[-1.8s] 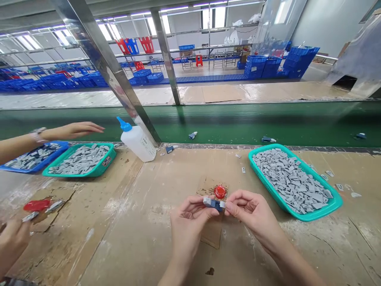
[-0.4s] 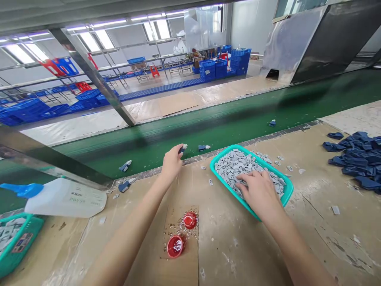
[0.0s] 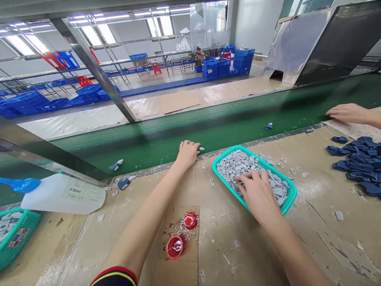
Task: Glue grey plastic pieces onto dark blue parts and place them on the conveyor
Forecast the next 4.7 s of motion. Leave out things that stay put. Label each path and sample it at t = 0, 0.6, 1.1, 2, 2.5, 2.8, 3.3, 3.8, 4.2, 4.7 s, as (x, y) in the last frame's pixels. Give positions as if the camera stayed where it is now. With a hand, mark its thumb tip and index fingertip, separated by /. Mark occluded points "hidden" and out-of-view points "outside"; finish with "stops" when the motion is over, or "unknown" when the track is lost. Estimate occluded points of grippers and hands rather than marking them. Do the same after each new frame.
dark blue part with grey tip: (167, 155) (119, 179) (119, 179) (119, 179) (119, 179) (119, 179) (119, 179) (119, 179) (119, 179) hidden
dark blue part with grey tip: (200, 149) (157, 249) outside outside outside (171, 262) (180, 152) (112, 174) stops
dark blue part with grey tip: (269, 126) (269, 126) (269, 126) (269, 126) (269, 126) (269, 126) (269, 126) (210, 139) (198, 147) hidden
small grey plastic piece: hidden (210, 205) (189, 229) (185, 271) (190, 279) hidden hidden hidden hidden hidden
small grey plastic piece: hidden hidden hidden hidden hidden hidden hidden (234, 183) (209, 215) (189, 229)
left hand: (198, 150)/(201, 146) (174, 218)/(168, 205) outside/(139, 275) outside/(169, 274) outside/(183, 263) (182, 256)/(180, 227) (177, 157)/(183, 146) (208, 141)/(205, 137) (199, 150)/(200, 144) (119, 280)/(104, 265)
right hand: (239, 184)/(238, 182) (214, 205)/(211, 204) (189, 229)/(194, 230) (186, 270)/(191, 268) (187, 285)/(192, 268) (212, 226)/(208, 239) (244, 186)/(246, 186) (241, 181)/(235, 182) (211, 214)/(212, 216) (189, 230)/(194, 230)

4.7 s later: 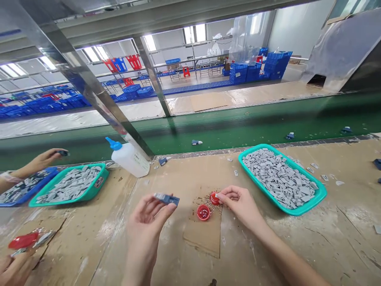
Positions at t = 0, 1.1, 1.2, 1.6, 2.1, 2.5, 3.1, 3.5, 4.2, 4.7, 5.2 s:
dark blue part with grey tip: (167, 199) (206, 221) (205, 221) (209, 222) (214, 215) (213, 147) (181, 149) (153, 151) stops
dark blue part with grey tip: (290, 136) (290, 136) (290, 136) (290, 136) (290, 136) (290, 136) (290, 136) (236, 132) (205, 194) (193, 209) (191, 209)
small grey plastic piece: (217, 195) (216, 214) (216, 214) (217, 218) hidden hidden hidden hidden hidden hidden hidden
left hand: (174, 205)/(163, 196) (217, 220)/(206, 217) (218, 220)/(206, 218) (221, 222)/(209, 222) (223, 217)/(211, 211) (212, 155)/(210, 146) (218, 138)/(217, 138) (228, 139)/(228, 134) (191, 198)/(187, 185) (186, 213)/(182, 200) (194, 213)/(188, 203)
right hand: (217, 194)/(220, 198) (219, 211)/(221, 216) (219, 212)/(221, 216) (220, 216)/(225, 214) (262, 181)/(252, 186) (283, 177)/(280, 174) (266, 175)/(263, 175) (265, 175)/(266, 175) (268, 175)/(269, 176) (267, 182)/(264, 179) (261, 174)/(256, 168)

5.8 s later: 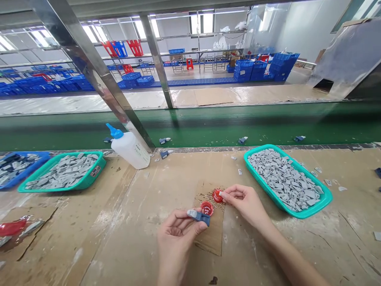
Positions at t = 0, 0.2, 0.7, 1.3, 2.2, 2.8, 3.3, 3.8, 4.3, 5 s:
dark blue part with grey tip: (199, 216) (202, 216) (215, 219) (231, 211) (204, 131) (186, 134) (156, 139) stops
dark blue part with grey tip: (243, 140) (243, 140) (243, 140) (243, 140) (243, 140) (198, 136) (187, 187) (175, 218) (187, 214) (210, 216)
small grey plastic piece: (221, 193) (223, 194) (222, 217) (229, 214) hidden hidden hidden hidden hidden hidden
small grey plastic piece: hidden hidden hidden hidden hidden (239, 197) (237, 202) (227, 192) (221, 193) (220, 213)
left hand: (207, 220)/(193, 218) (210, 219)/(198, 218) (223, 221)/(210, 219) (234, 220)/(223, 208) (202, 136)/(203, 129) (195, 139)/(196, 138) (181, 185)/(178, 176) (177, 220)/(172, 209) (192, 219)/(182, 212) (213, 223)/(206, 216)
right hand: (221, 193)/(223, 197) (225, 195)/(225, 198) (224, 214)/(228, 220) (235, 209)/(235, 207) (273, 166)/(270, 171) (249, 188)/(242, 188) (238, 201)/(240, 203) (230, 191)/(228, 190) (222, 192)/(224, 194) (222, 208)/(226, 213)

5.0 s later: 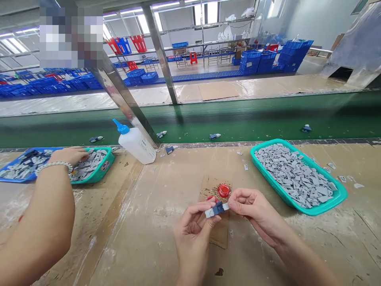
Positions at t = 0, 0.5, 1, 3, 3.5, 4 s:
dark blue part with grey tip: (215, 210) (226, 214) (240, 196) (207, 129) (190, 130) (190, 130)
dark blue part with grey tip: (306, 129) (306, 129) (306, 129) (306, 129) (291, 92) (289, 107)
left hand: (218, 216)/(212, 209) (223, 219)/(222, 216) (236, 208)/(225, 187) (209, 132)/(206, 130) (245, 126)/(239, 124) (222, 138)/(221, 133)
right hand: (228, 202)/(232, 207) (227, 209)/(224, 209) (240, 198)/(236, 203) unknown

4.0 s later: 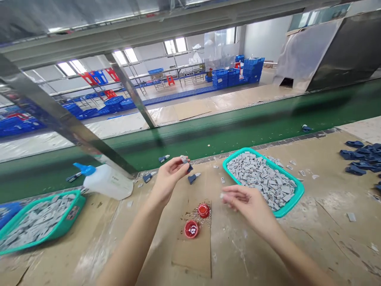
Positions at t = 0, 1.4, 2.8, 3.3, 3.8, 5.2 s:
dark blue part with grey tip: (193, 178) (193, 178) (193, 178) (191, 179) (164, 220) (162, 252)
dark blue part with grey tip: (186, 163) (164, 273) (184, 151) (119, 180) stops
small grey plastic piece: (223, 195) (199, 242) hidden hidden hidden hidden
small grey plastic piece: hidden hidden hidden hidden (232, 185) (202, 216)
left hand: (189, 164)/(190, 158) (200, 247)/(189, 240) (184, 155)/(185, 146) (191, 182)/(195, 177) (168, 226)/(168, 211) (184, 250)/(175, 243)
right hand: (226, 194)/(222, 193) (199, 238)/(204, 241) (244, 178)/(239, 180) (249, 175)/(248, 170) (234, 185)/(230, 184) (201, 214)/(220, 212)

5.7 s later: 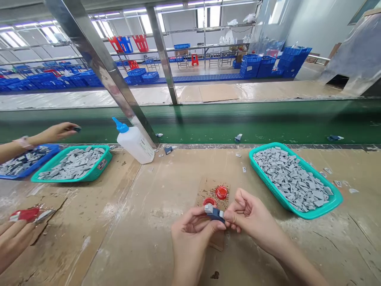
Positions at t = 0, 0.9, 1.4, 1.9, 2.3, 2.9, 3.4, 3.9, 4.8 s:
dark blue part with grey tip: (214, 213) (205, 134) (197, 133) (181, 132) stops
dark blue part with grey tip: (238, 137) (238, 137) (222, 128) (221, 139) (188, 203) (216, 213) (229, 215) (240, 211) (238, 133)
small grey plastic piece: hidden hidden (276, 162) (229, 188) (224, 191) (233, 204) (232, 213) (237, 215) hidden
left hand: (224, 221)/(215, 212) (200, 139)/(205, 132) (218, 134)/(216, 130) (215, 147)/(215, 141) (191, 205)/(180, 199) (223, 216)/(210, 210) (232, 220)/(217, 215) (242, 222)/(230, 211) (221, 146)/(220, 140)
right hand: (221, 210)/(241, 208) (271, 168)/(267, 165) (277, 162)/(278, 164) (231, 187)/(231, 191) (224, 190)/(225, 194) (236, 201)/(235, 208) (234, 211)/(234, 216) (238, 214)/(242, 218) (274, 172)/(270, 173)

